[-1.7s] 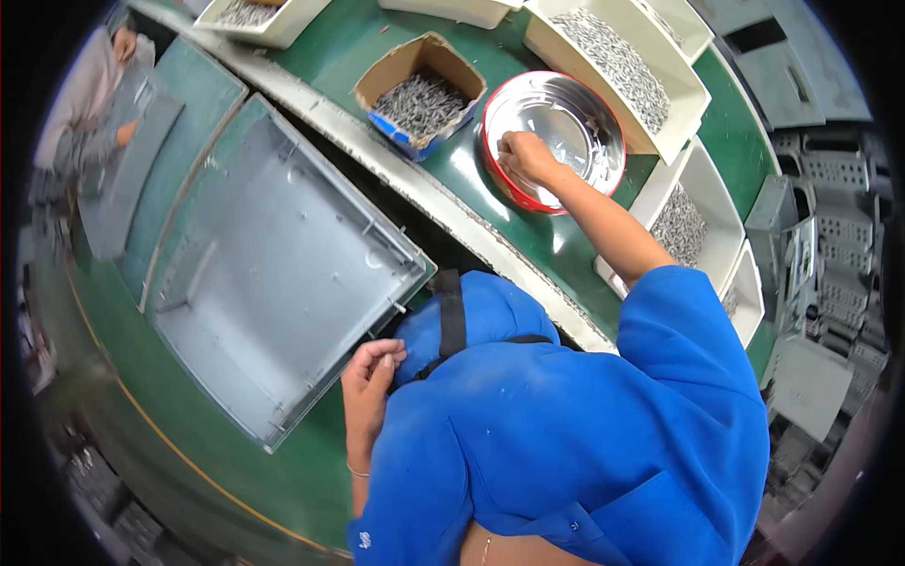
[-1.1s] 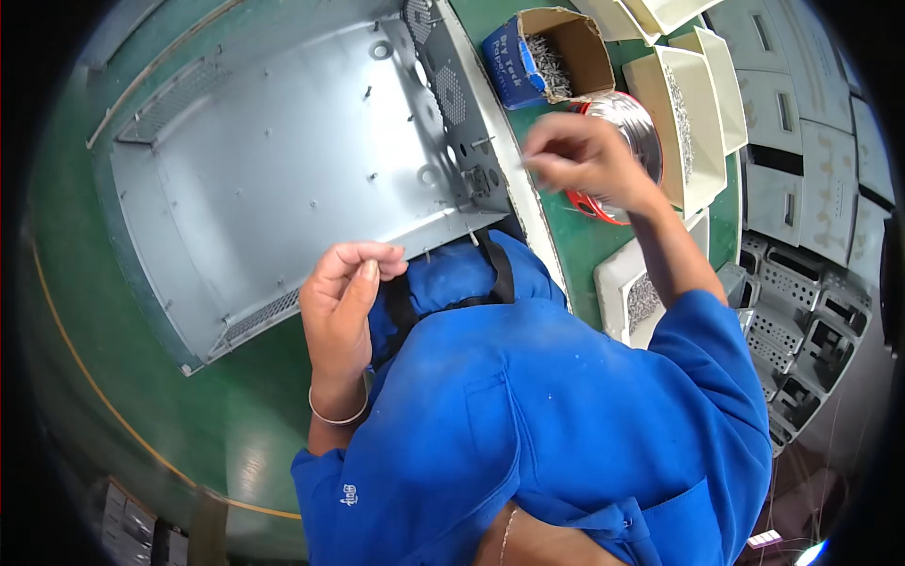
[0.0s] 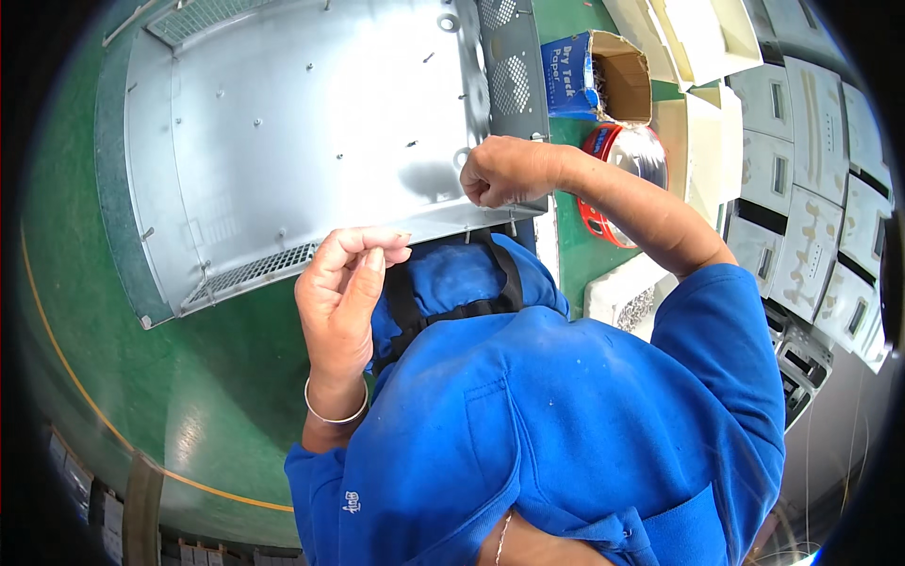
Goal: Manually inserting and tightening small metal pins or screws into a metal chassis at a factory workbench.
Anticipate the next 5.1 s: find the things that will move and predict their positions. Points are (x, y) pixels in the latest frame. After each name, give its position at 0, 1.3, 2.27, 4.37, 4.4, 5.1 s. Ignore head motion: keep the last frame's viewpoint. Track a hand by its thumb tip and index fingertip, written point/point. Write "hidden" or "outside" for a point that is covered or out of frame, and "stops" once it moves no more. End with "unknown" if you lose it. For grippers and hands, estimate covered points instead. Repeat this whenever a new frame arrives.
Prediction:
left hand: (376, 251)/(391, 238) (379, 241)/(394, 228) (410, 235)/(425, 224) (407, 287)/(420, 276) (403, 288)/(416, 277) (321, 245)/(341, 237)
right hand: (495, 199)/(487, 200) (493, 207)/(489, 203) (507, 186)/(502, 186) (528, 173)/(509, 162) (529, 167)/(511, 155) (612, 51)/(614, 38)

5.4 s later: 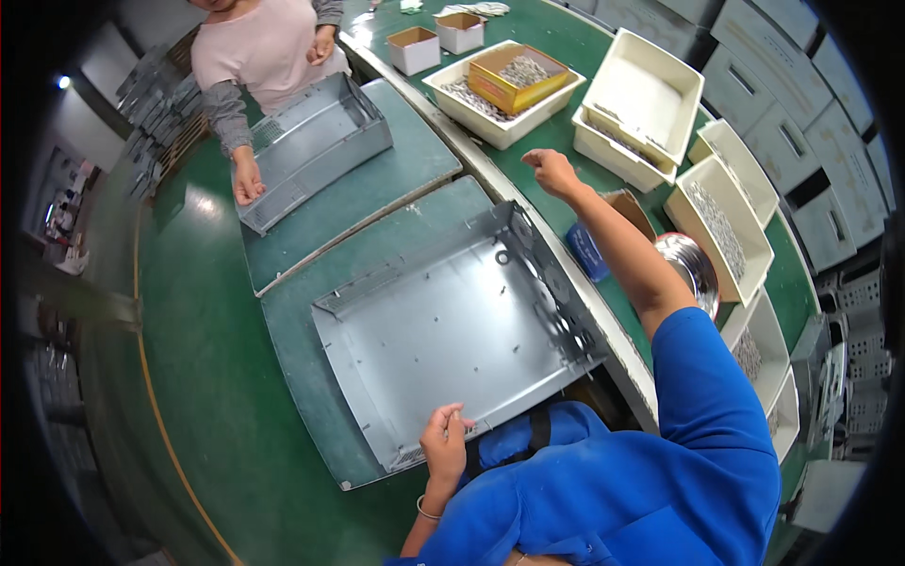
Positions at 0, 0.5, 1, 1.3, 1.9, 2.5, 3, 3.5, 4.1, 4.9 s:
handful of small white-grey pins: hidden hidden hidden hidden hidden hidden (417, 412) (409, 432) (417, 464) (406, 477)
small white-grey pin: hidden hidden hidden hidden hidden hidden hidden hidden (398, 335) (359, 350)
left hand: (455, 415)/(460, 407) (457, 413)/(457, 406) (457, 414)/(454, 410) (455, 413)/(454, 409) (456, 414)/(454, 410) (415, 354)/(437, 334) (392, 394)/(406, 386) (381, 417)/(399, 410) (395, 446)/(407, 439) (388, 469)/(392, 454)
right hand: (538, 169)/(523, 158) (503, 119)/(497, 118) (483, 129)/(484, 123) (493, 103)/(493, 99) (492, 96)/(495, 96) (406, 253)/(403, 251) (442, 411)/(406, 415) (420, 433)/(405, 427) (400, 333)/(388, 329) (364, 344)/(363, 345)

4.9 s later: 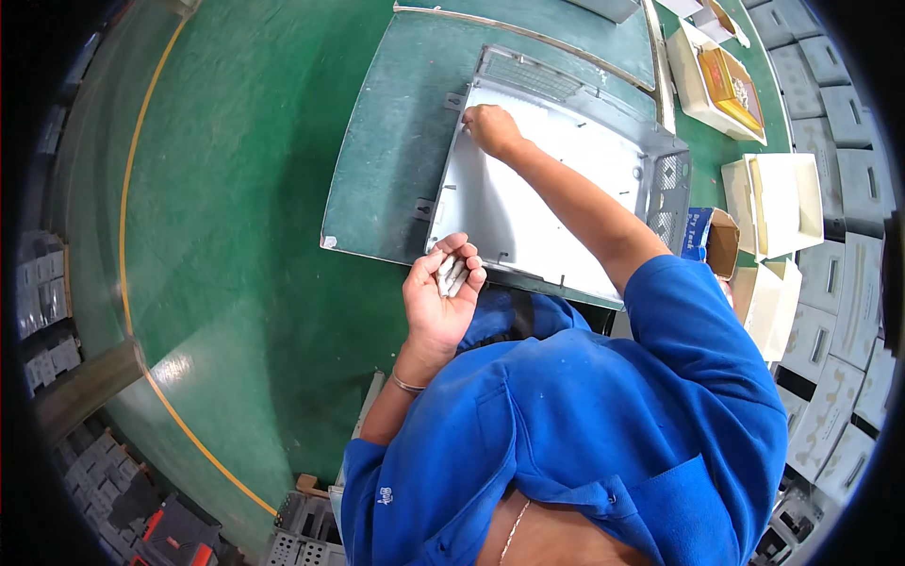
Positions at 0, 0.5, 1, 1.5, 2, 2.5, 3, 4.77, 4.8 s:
handful of small white-grey pins: (451, 275) (456, 266) (476, 242) (483, 251) (475, 257) (471, 254) (456, 241) (490, 215) (488, 216)
small white-grey pin: hidden hidden hidden (525, 135) (505, 131) (501, 132) hidden (506, 134) (506, 134)
left hand: (439, 252)/(459, 238) (442, 239)/(466, 226) (450, 204)/(480, 199) (465, 209)/(503, 206) (454, 216)/(491, 209) (450, 214)/(487, 207) (428, 206)/(461, 189) (467, 175)/(511, 165) (469, 175)/(513, 166)
right hand: (472, 124)/(467, 124) (475, 131)/(466, 127) (490, 231)/(477, 222) (532, 131)/(527, 123) (508, 128)/(504, 123) (505, 132)/(500, 127) (496, 141)/(493, 132) (514, 222)/(501, 206) (513, 223)/(501, 207)

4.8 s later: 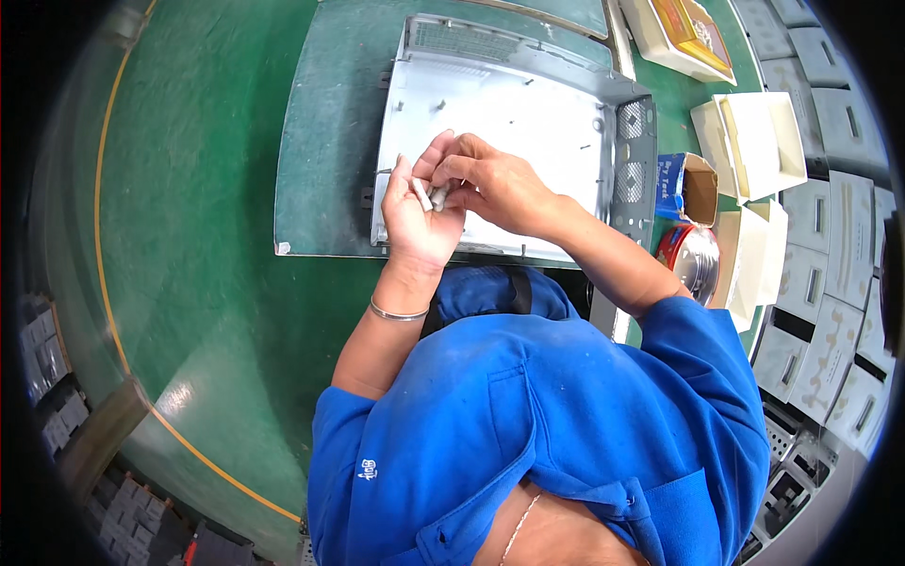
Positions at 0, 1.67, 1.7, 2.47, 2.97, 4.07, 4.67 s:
handful of small white-grey pins: (430, 195) (392, 220) (391, 220) (401, 218) (420, 209) (421, 216) (426, 215)
small white-grey pin: (440, 195) (474, 137) (477, 134) (519, 121) stops
left hand: (403, 156)/(448, 138) (360, 191)/(391, 168) (360, 192)/(390, 169) (374, 189)/(405, 166) (390, 178)/(430, 156) (394, 185)/(435, 162) (398, 186)/(438, 163)
right hand: (457, 199)/(441, 184) (480, 135)/(474, 134) (481, 133)/(475, 132) (521, 118)/(517, 118) (515, 122)/(510, 116) (527, 190)/(527, 183) (527, 191)/(529, 189)

